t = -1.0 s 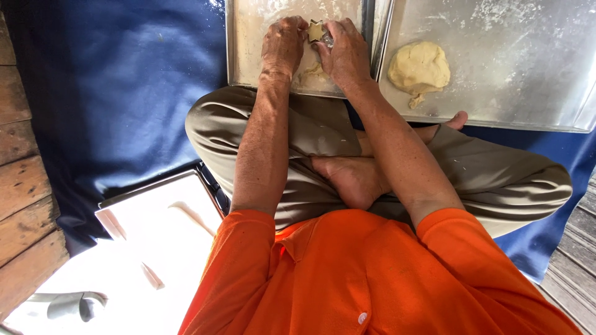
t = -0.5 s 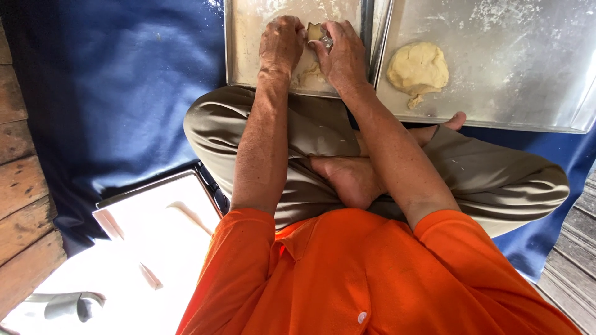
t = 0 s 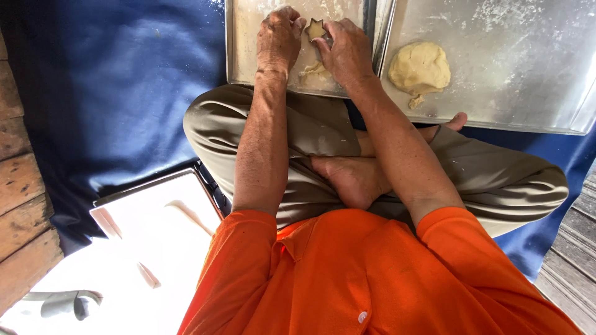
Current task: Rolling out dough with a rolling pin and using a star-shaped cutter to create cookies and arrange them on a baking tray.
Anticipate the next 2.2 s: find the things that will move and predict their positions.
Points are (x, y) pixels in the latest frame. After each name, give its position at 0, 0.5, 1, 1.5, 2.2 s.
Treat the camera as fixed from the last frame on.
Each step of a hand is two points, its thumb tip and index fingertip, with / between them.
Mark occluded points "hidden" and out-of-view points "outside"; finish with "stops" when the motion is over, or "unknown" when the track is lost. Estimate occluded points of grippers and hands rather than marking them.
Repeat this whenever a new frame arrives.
star-shaped metal cookie cutter with dough: (316, 30) (315, 28) (317, 28) (320, 16) (314, 21)
left hand: (299, 20)/(297, 22) (284, 33)/(295, 23) (286, 34)/(298, 24) (284, 34)/(296, 22) (303, 5)/(319, 8)

